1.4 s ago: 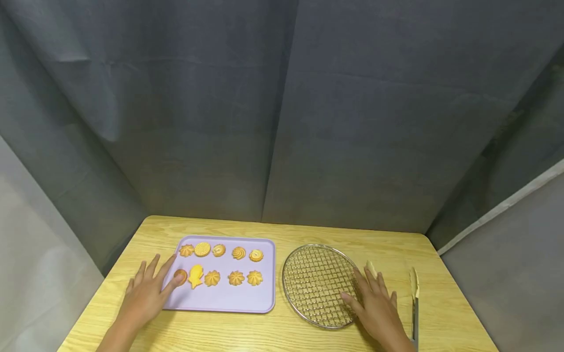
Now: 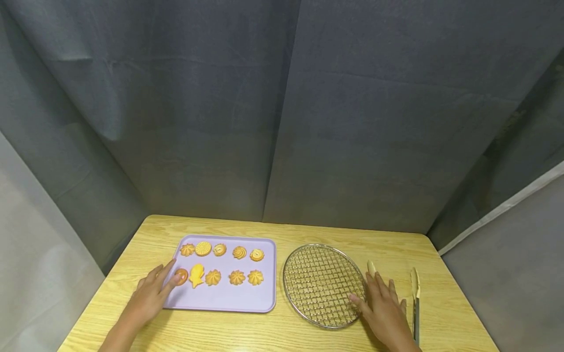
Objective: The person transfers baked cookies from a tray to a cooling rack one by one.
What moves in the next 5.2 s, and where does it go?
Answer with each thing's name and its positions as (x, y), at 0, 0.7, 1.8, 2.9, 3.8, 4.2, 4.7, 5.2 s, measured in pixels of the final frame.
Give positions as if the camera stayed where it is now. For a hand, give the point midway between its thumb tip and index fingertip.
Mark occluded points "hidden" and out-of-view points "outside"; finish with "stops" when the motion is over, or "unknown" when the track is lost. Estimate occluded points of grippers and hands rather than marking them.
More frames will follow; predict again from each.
metal tongs with cream tips: (397, 305) (397, 305) (397, 305) (397, 305) (386, 301) (387, 300) stops
left hand: (188, 265) (187, 265) (179, 278) stops

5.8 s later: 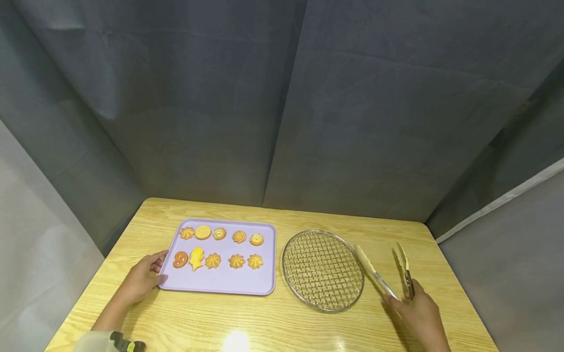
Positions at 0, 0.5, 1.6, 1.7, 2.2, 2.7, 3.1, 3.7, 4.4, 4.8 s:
metal tongs with cream tips: (382, 282) (377, 279) (363, 286) (361, 285) (354, 286) (346, 289) (339, 289) (329, 290) (319, 292) (310, 291)
right hand: (399, 285) (393, 282) (380, 282) (379, 282) (373, 281) (363, 280) (358, 280) (348, 279) (337, 279) (329, 279)

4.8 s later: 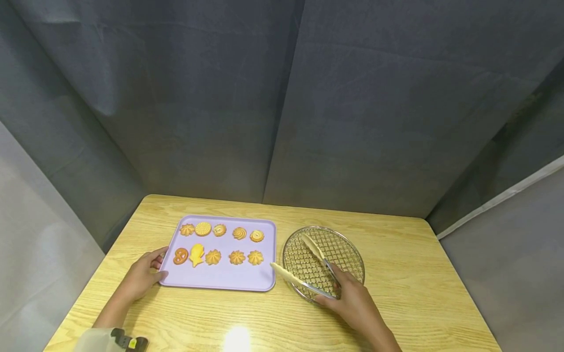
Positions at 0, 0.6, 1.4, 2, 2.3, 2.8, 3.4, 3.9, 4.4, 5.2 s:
metal tongs with cream tips: (310, 287) (302, 287) (292, 286) (285, 283) (283, 282) (282, 282) (283, 281) (284, 280) (288, 277) (300, 272)
star-shaped ridged cookie: (256, 257) (256, 257) (256, 257) (256, 257) (256, 257) (256, 257) (254, 259) (254, 258) (258, 255) (271, 246)
right hand: (329, 275) (320, 273) (309, 271) (301, 270) (299, 269) (298, 269) (295, 271) (296, 272) (299, 270) (311, 265)

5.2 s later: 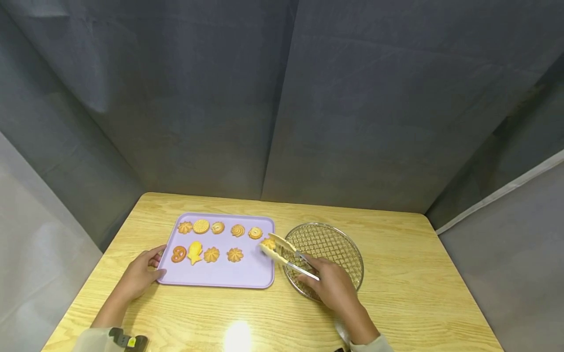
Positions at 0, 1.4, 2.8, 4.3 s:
metal tongs with cream tips: (298, 269) (322, 263) (323, 265) (310, 263)
star-shaped ridged cookie: (269, 243) (295, 235) stops
right hand: (309, 262) (332, 257) (335, 259) (322, 256)

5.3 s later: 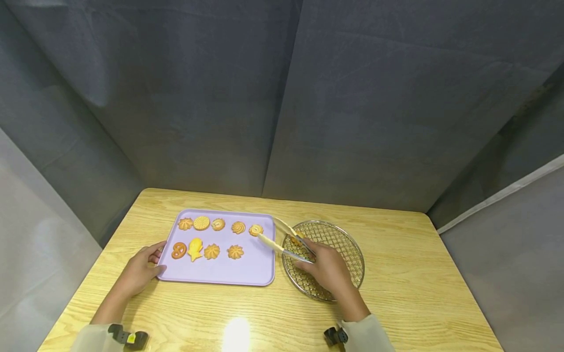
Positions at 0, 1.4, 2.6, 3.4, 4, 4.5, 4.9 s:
metal tongs with cream tips: (293, 256) (279, 250) (277, 249) (280, 245) (284, 245) (290, 247) (298, 250)
round swirl cookie with pale top: (256, 230) (256, 230) (255, 230) (259, 229) (263, 226) (268, 227) (277, 229)
right hand: (307, 248) (293, 241) (290, 243) (292, 243) (294, 243) (301, 245) (309, 249)

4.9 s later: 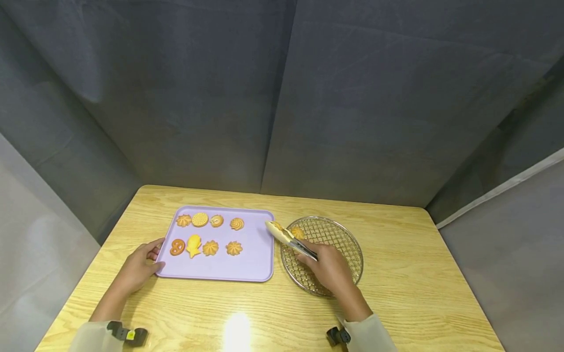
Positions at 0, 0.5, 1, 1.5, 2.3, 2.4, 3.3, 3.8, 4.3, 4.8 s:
metal tongs with cream tips: (297, 246) (306, 253) (316, 261) (319, 269) (320, 271) (320, 271) (311, 266) (301, 264) (292, 263) (284, 262)
round swirl cookie with pale top: (276, 226) (285, 231) (293, 237) (296, 243) (299, 248) stops
right hand: (308, 246) (316, 251) (325, 260) (328, 266) (332, 265) (333, 264) (324, 259) (315, 256) (306, 253) (299, 253)

